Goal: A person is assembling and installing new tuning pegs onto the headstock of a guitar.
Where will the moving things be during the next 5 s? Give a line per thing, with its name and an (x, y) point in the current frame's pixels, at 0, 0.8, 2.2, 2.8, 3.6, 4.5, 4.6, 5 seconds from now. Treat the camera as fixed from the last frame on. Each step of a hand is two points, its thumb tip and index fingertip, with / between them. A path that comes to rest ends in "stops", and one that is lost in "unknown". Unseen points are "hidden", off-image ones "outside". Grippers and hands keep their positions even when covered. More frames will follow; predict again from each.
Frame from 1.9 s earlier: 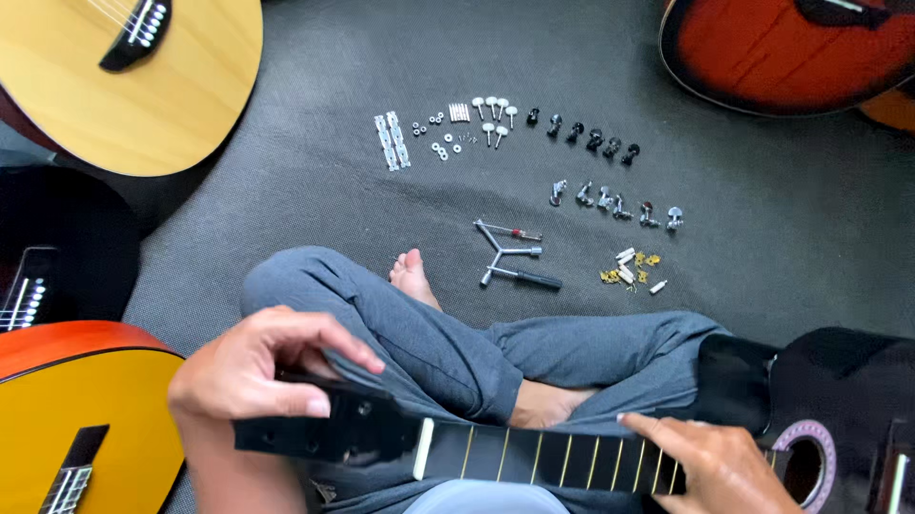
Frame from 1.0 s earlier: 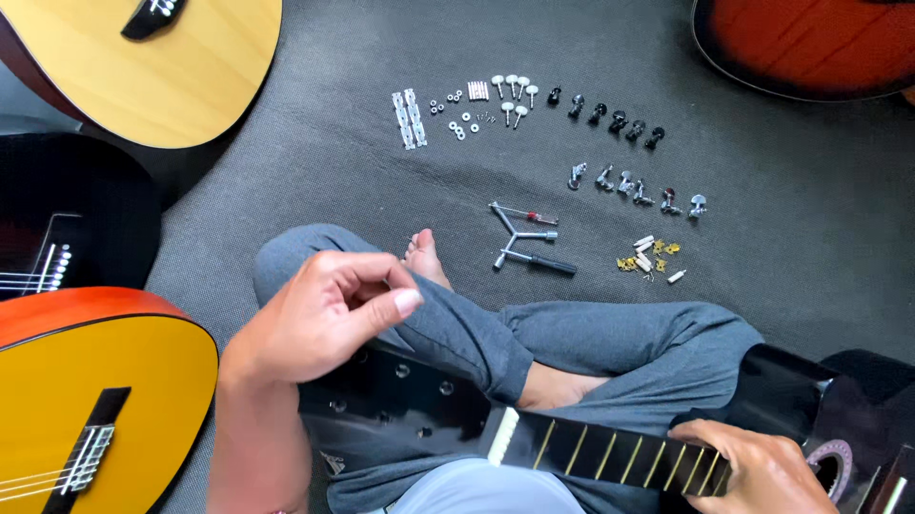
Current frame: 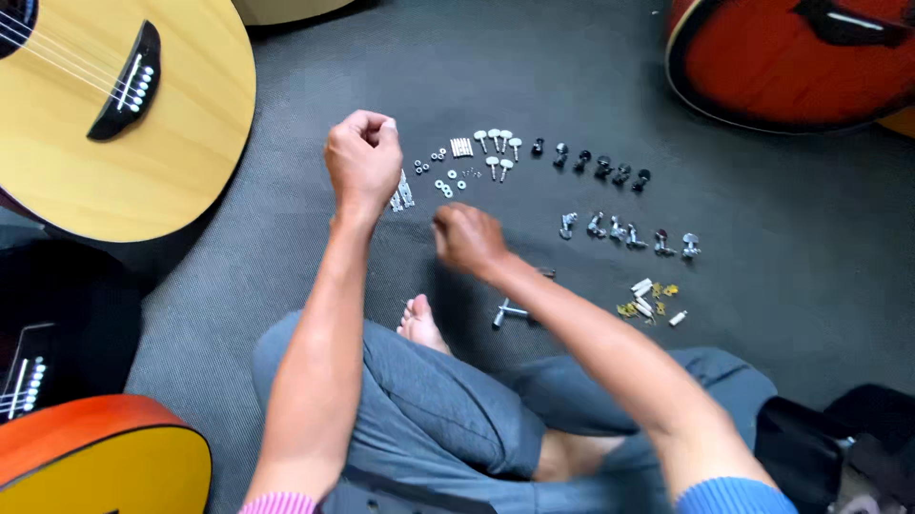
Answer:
metal tuner mounting plate: (406, 191) (416, 162) (387, 109) (372, 91) (425, 104) (545, 203) (545, 215) (545, 202)
metal tuner mounting plate: (395, 201) (395, 201) (411, 178) stops
white-button tuning key: (506, 167) (506, 167) (506, 167) (506, 167) (513, 170) (565, 180) (563, 186) (552, 187)
left hand: (385, 129)/(394, 130) (395, 118)/(387, 111) (387, 99)/(394, 96) (372, 78)/(386, 75) (434, 110)/(442, 92) (537, 194)/(545, 187) (535, 209)/(542, 201) (533, 204)/(536, 199)
right hand: (437, 231)/(438, 231) (429, 194)/(432, 187) (403, 213)/(395, 208) (470, 182)/(471, 190) (502, 178)/(513, 166) (573, 184)/(566, 180) (570, 190)/(562, 184) (559, 184)/(561, 178)

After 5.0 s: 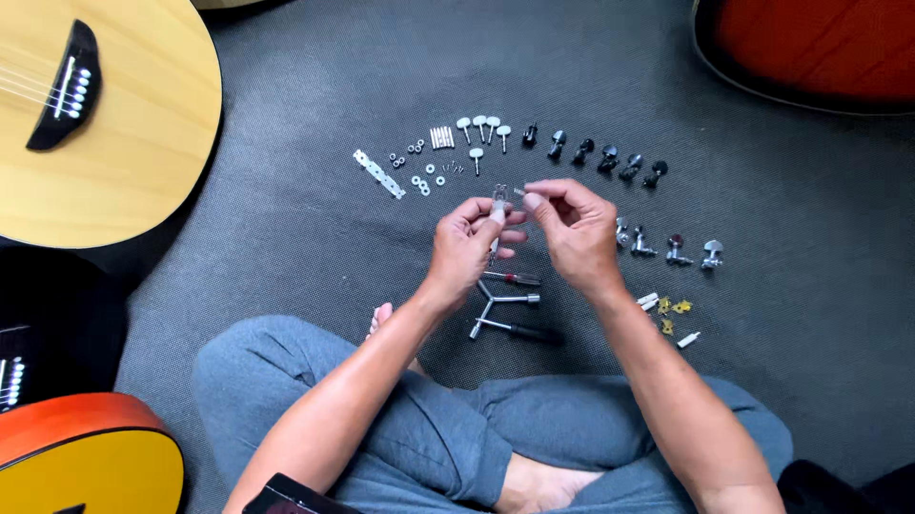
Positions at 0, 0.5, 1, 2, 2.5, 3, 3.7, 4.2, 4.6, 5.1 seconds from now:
metal tuner mounting plate: (496, 221) (488, 212) (488, 217) (482, 222) (478, 218) stops
white-button tuning key: (522, 194) (512, 195) (510, 203) (493, 219) (490, 219) (488, 218) (489, 214) (494, 224) (493, 226) (492, 216)
left hand: (501, 214)/(507, 206) (492, 214)/(503, 200) (490, 215)/(502, 205) (474, 207)/(490, 233) (470, 207)/(484, 233) (473, 215)/(485, 234) (474, 210)/(482, 228) (474, 217)/(483, 235) (473, 217)/(483, 235) (471, 209)/(481, 238)
right hand: (525, 195)/(527, 187) (525, 197)/(519, 184) (512, 201)/(510, 188) (495, 221)/(491, 216) (489, 222)/(489, 217) (495, 229)/(481, 229) (495, 223)/(478, 223) (493, 224)/(483, 221) (492, 224)/(483, 222) (497, 217)/(490, 212)

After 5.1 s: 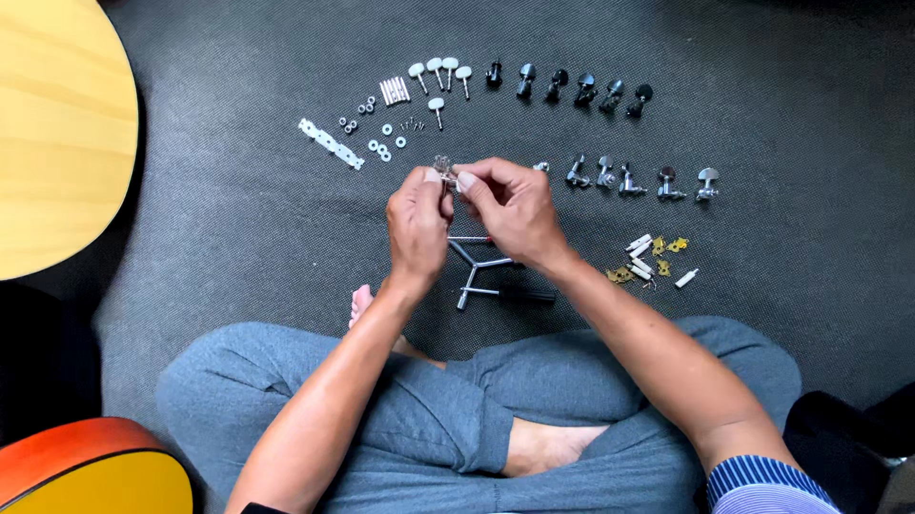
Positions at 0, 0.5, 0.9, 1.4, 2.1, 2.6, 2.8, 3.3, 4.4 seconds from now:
metal tuner mounting plate: (443, 174) (448, 172) (453, 175) (449, 171) (448, 171) (449, 175) (451, 176) (446, 175) (417, 179)
white-button tuning key: (457, 180) (460, 185) (466, 191) (463, 186) (466, 188) (462, 189) (465, 193) (461, 189) (421, 147)
left hand: (435, 173)/(450, 205) (437, 171)/(454, 201) (438, 175)/(458, 201) (435, 171)/(456, 197) (444, 174)/(458, 203) (442, 185)/(456, 205) (441, 186)/(454, 205) (437, 180)/(456, 199) (411, 156)/(429, 166)
right hand: (466, 177)/(457, 173) (462, 186)/(455, 185) (471, 177)/(474, 203) (462, 183)/(466, 196) (458, 196)/(464, 181) (466, 187)/(474, 201) (468, 180)/(478, 212) (463, 193)/(463, 184) (479, 168)/(474, 172)

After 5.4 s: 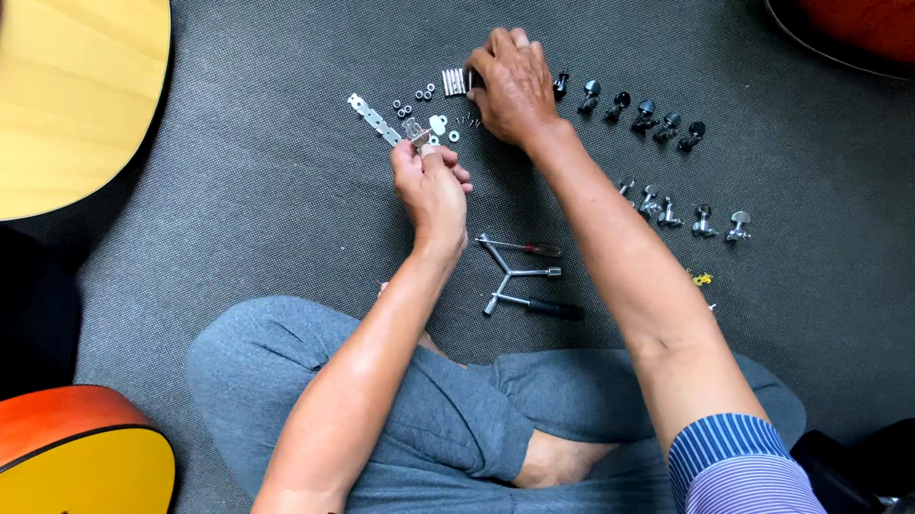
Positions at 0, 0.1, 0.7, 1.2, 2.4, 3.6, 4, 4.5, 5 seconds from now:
metal tuner mounting plate: (420, 146) (425, 141) (501, 151) (542, 208) (538, 213) (537, 206) (537, 201) (536, 199) (532, 191)
white-button tuning key: (433, 127) (439, 125) (519, 141) (565, 200) (563, 203) (557, 207) (555, 206) (553, 205) (550, 197)
metal string post: (469, 81) (468, 82) (550, 149) hidden hidden (563, 192) (564, 189) (562, 188) (547, 173)
left hand: (426, 150)/(415, 134) (430, 147)/(431, 136) (495, 154)/(505, 147) (550, 203)/(556, 190) (549, 205)/(547, 191) (542, 210)/(556, 193) (537, 208)/(555, 194) (537, 208)/(552, 189) (533, 201)/(552, 180)
right hand: (467, 94)/(472, 73) (468, 95)/(471, 75) (550, 154)/(546, 141) (565, 201)/(559, 182) (553, 193)/(552, 183) (557, 195)/(559, 163) stops

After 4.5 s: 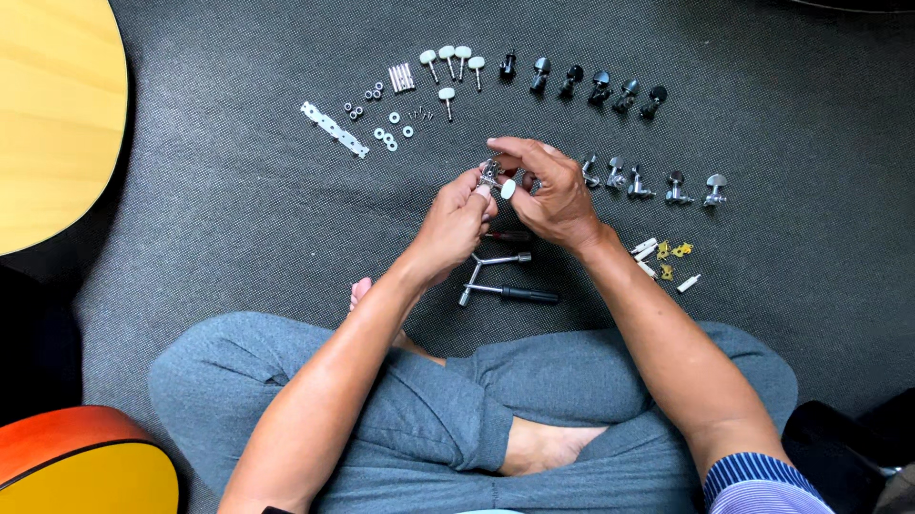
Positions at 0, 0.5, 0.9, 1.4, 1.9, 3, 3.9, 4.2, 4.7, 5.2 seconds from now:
metal tuner mounting plate: (486, 183) (478, 175) (359, 102) (311, 88) (335, 92) (471, 165) (483, 191) stops
white-button tuning key: (505, 187) (497, 179) (381, 89) (334, 75) (357, 87) (491, 170) (504, 201) stops
small metal tuner gear: (379, 86) (379, 86) hidden hidden hidden (492, 160) (485, 184) stops
left hand: (486, 192)/(503, 171) (479, 185)/(498, 162) (372, 96)/(385, 88) (315, 87)/(330, 72) (343, 101)/(359, 91) (464, 173)/(484, 156) (480, 195)/(500, 184) (481, 196)/(501, 186) (481, 199)/(504, 195) (483, 200)/(509, 194)
right hand: (495, 173)/(489, 143) (497, 173)/(492, 137) (446, 128)/(440, 119) (372, 82)/(385, 84) (367, 80)/(371, 72) (492, 164)/(497, 158) (491, 180)/(492, 179) (491, 180)/(491, 183) (488, 183)/(488, 183) (490, 180)/(481, 183)

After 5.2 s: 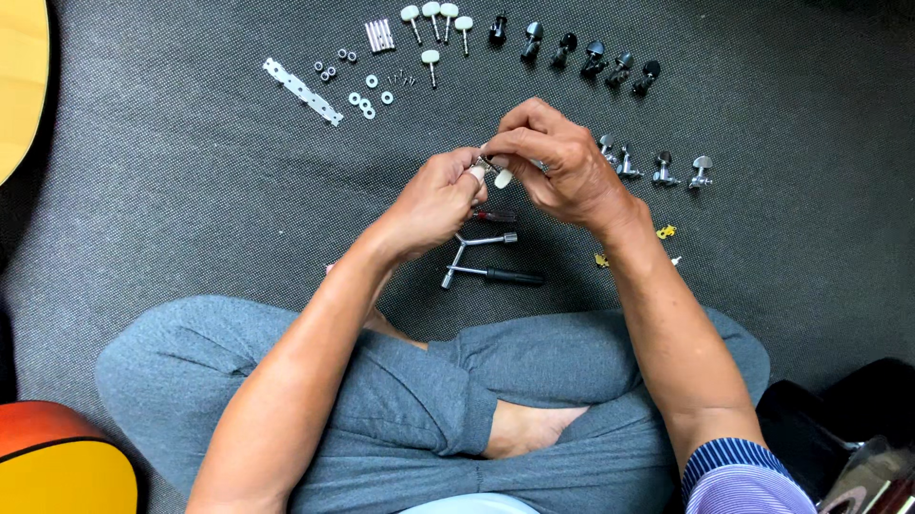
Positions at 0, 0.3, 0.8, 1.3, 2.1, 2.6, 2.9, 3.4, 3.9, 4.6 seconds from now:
metal tuner mounting plate: (479, 167) (478, 167) (460, 138) (454, 135) (466, 152) (467, 153) (468, 153) (470, 154) (470, 155) (458, 146)
white-button tuning key: (500, 177) (499, 176) (478, 150) (471, 148) (484, 166) (483, 167) (485, 168) (485, 169) (487, 169) (474, 156)
small metal tuner gear: (483, 157) (483, 156) (463, 130) (456, 127) (472, 143) (473, 145) (473, 146) (474, 149) (475, 149) (464, 141)
black-handled screwdriver: (499, 274) (499, 274) (499, 274) (489, 275) (529, 149) (527, 153) (528, 154) (524, 157) (525, 158) (509, 161)
left hand: (476, 173)/(502, 167) (472, 176)/(501, 169) (459, 151)/(483, 147) (450, 148)/(474, 141) (460, 164)/(470, 179) (458, 164)/(469, 181) (459, 166)/(470, 183) (464, 162)/(474, 181) (465, 162)/(473, 181) (456, 155)/(462, 136)
right hand: (489, 150)/(479, 153) (490, 149)/(479, 149) (498, 250)/(505, 245) (492, 258)/(493, 259) (528, 153)/(533, 137) (532, 161)/(532, 139) (531, 161)/(533, 140) (528, 167)/(526, 145) (529, 164)/(529, 146) (507, 175)/(527, 167)

